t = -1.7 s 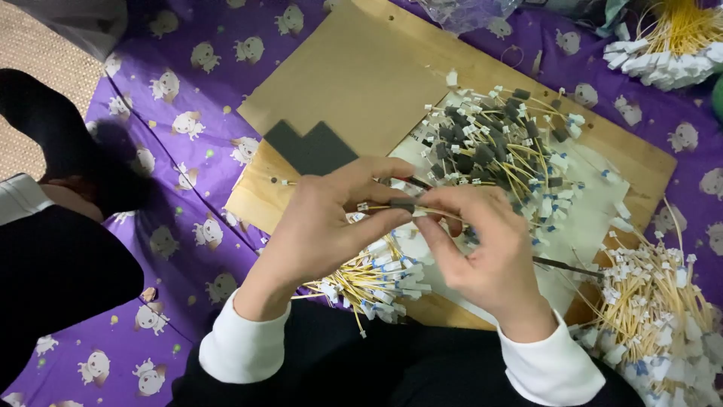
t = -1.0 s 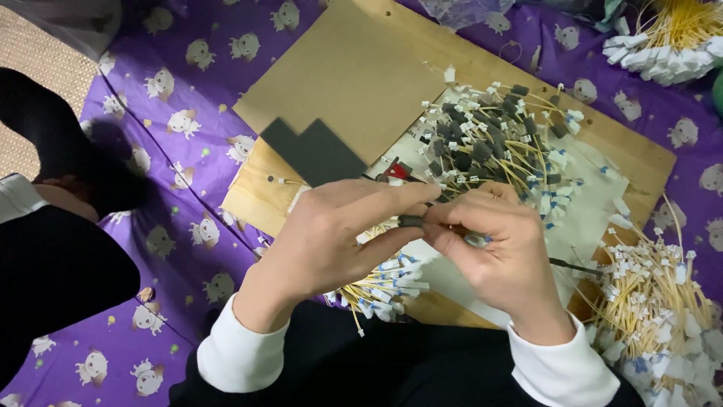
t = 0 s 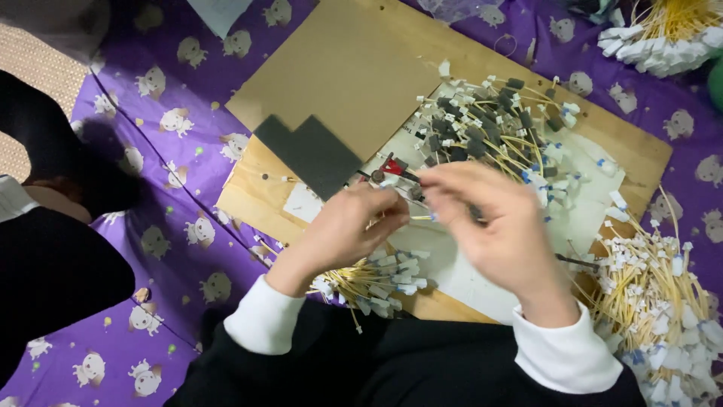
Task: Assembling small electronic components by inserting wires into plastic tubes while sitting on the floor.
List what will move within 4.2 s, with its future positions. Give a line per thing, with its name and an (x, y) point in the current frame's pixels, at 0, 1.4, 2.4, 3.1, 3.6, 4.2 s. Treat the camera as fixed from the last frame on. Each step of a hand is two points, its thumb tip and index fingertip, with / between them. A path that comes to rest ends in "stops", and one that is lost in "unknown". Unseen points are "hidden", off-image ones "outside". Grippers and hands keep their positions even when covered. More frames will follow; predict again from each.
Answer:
yellow wire with white connectors: (416, 218) (423, 179) (428, 183) (427, 184) (431, 187) (440, 193)
gray foam pad: hidden hidden (331, 142) (403, 185) stops
left hand: (403, 220)/(401, 222) (317, 146)/(292, 125) (332, 156)/(312, 142) (405, 188)/(400, 187) (416, 176)/(404, 184) (391, 195)/(381, 215)
right hand: (429, 200)/(419, 175) (427, 183)/(420, 173) stops

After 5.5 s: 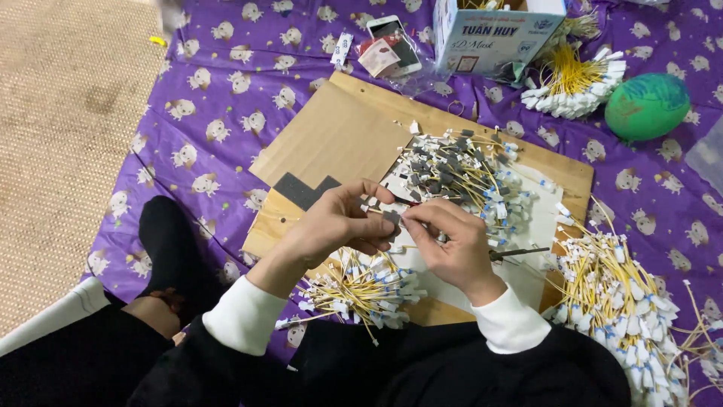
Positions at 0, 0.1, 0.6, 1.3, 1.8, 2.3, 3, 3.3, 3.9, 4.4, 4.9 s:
yellow wire with white connectors: (404, 219) (405, 220) (412, 213) (415, 223) (415, 218) (421, 226) (471, 191) hidden hidden hidden hidden
gray foam pad: (390, 218) (391, 218) (393, 208) (405, 216) (401, 213) (409, 224) hidden hidden hidden hidden hidden
yellow wire with white connectors: hidden hidden hidden hidden hidden hidden hidden hidden (437, 245) (432, 237) (410, 197)
left hand: (392, 229)/(395, 205) (394, 234)/(392, 202) (372, 184)/(389, 192) (406, 233)/(415, 193) (400, 225)/(406, 199) (406, 236)/(421, 209) (398, 212)/(397, 185) (415, 247)/(418, 241) (422, 248)/(419, 245) (389, 228)/(391, 223) (383, 176)/(383, 187)
right hand: (407, 216)/(399, 218) (406, 214)/(400, 218) (409, 217)/(403, 220) (415, 221)/(414, 234) (416, 215)/(413, 216) (418, 222)/(420, 227) (451, 179)/(447, 184) (477, 161)/(476, 148) (431, 228)/(419, 236) (455, 252)/(435, 241) (411, 197)/(402, 188)

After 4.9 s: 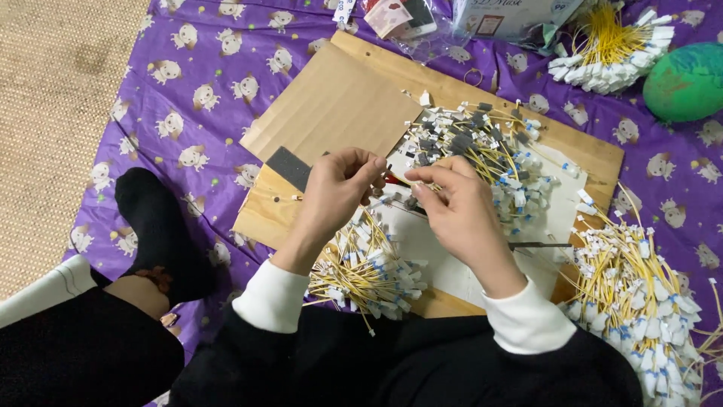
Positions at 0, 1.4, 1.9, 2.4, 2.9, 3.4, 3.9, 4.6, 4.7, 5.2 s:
brown backing sheet with gray foam pads: (329, 119) (316, 124) stops
yellow wire with white connectors: (416, 185) (423, 189) (420, 189) (427, 191) (427, 193) (428, 193) (420, 198) stops
gray foam pad: hidden hidden (327, 157) (407, 195) (404, 193) (410, 196) (401, 181) (402, 192) stops
left hand: (385, 161)/(385, 172) (306, 183)/(292, 168) (330, 170)/(317, 166) (403, 199)/(401, 200) (401, 191)/(399, 197) (415, 186)/(399, 209) (357, 165)/(406, 179) (398, 202)/(398, 174) (380, 184)/(395, 170) (379, 174)/(394, 157)
right hand: (417, 186)/(407, 174) (417, 194)/(419, 183) (418, 197)/(416, 181) (418, 195)/(409, 181) (419, 195)/(410, 182) (423, 197)/(418, 174) (419, 195)/(411, 197) (421, 197)/(414, 198) (417, 200)/(411, 202) (418, 199)/(415, 206)

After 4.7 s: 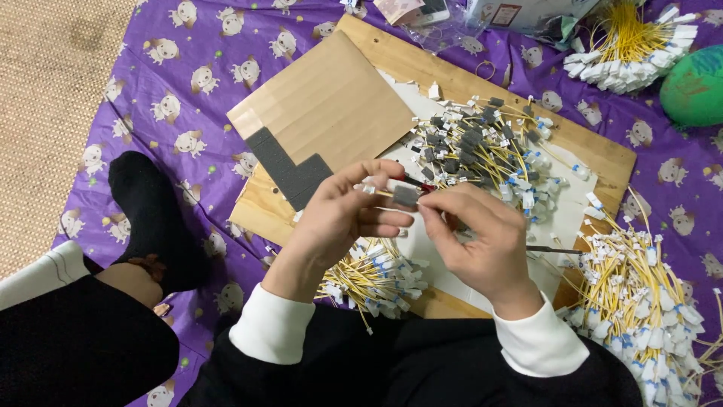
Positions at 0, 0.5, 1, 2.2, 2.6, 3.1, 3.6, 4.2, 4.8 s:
yellow wire with white connectors: (423, 202) (423, 206) (431, 217) hidden hidden hidden hidden hidden hidden
gray foam pad: (404, 196) (405, 199) (418, 215) hidden hidden hidden hidden hidden hidden
yellow wire with white connectors: hidden hidden hidden hidden (388, 196) (407, 182) (413, 186) (423, 188) (424, 190)
left hand: (383, 183)/(400, 169) (384, 174)/(399, 155) (420, 229)/(435, 192) (367, 205)/(375, 197) (359, 198)/(359, 190) (395, 159)/(393, 164) (388, 160)/(388, 169) (307, 180)/(293, 165) (319, 188)/(301, 177)
right hand: (423, 203)/(416, 205) (424, 202)/(420, 210) (433, 213)/(420, 214) (487, 155)/(493, 132) (416, 207)/(400, 199) (417, 193)/(409, 190) (417, 193)/(420, 168) (421, 197)/(424, 184) (420, 198)/(424, 185)

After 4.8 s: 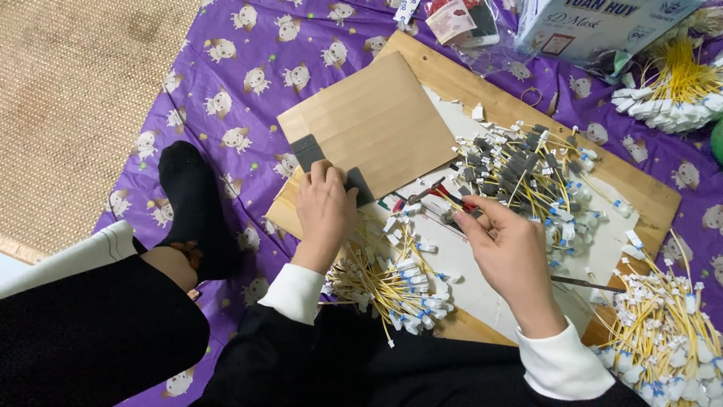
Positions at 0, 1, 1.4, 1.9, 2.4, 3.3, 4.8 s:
yellow wire with white connectors: (465, 209) (472, 211) (470, 211) (470, 211) (474, 211) (470, 220) (473, 240)
gray foam pad: hidden (447, 210) (447, 210) (449, 210) (454, 210) (452, 218) (458, 238)
left hand: (355, 195)/(339, 183) (442, 214)/(436, 211) (444, 212)/(438, 213) (446, 206)/(439, 211) (461, 198)/(445, 218) (449, 234)/(460, 200) (459, 252)/(486, 211)
right hand: (461, 217)/(466, 204) (469, 215)/(460, 203) (468, 215)/(459, 201) (468, 216)/(461, 202) (469, 216)/(467, 193) (479, 214)/(467, 216) (471, 237)/(459, 244)

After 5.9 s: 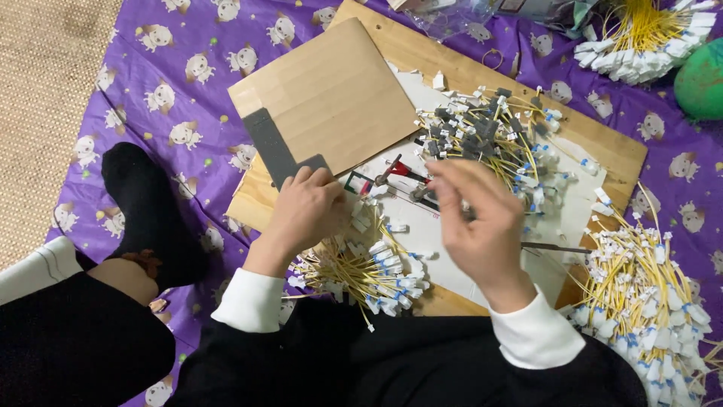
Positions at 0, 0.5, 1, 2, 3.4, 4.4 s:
yellow wire with white connectors: hidden (401, 191) (432, 187) (431, 187) (426, 183) (431, 190)
gray foam pad: hidden hidden hidden hidden (351, 176) (408, 193)
left hand: (337, 205)/(337, 202) (374, 169)/(375, 168) (339, 149)/(338, 150) (306, 189)/(291, 158) (337, 185)/(334, 153) (404, 202)/(396, 201)
right hand: (441, 181)/(424, 167) (420, 194)/(404, 185) (426, 191)/(424, 168) (426, 193)/(423, 174) (425, 193)/(420, 177) (427, 186)/(415, 176)

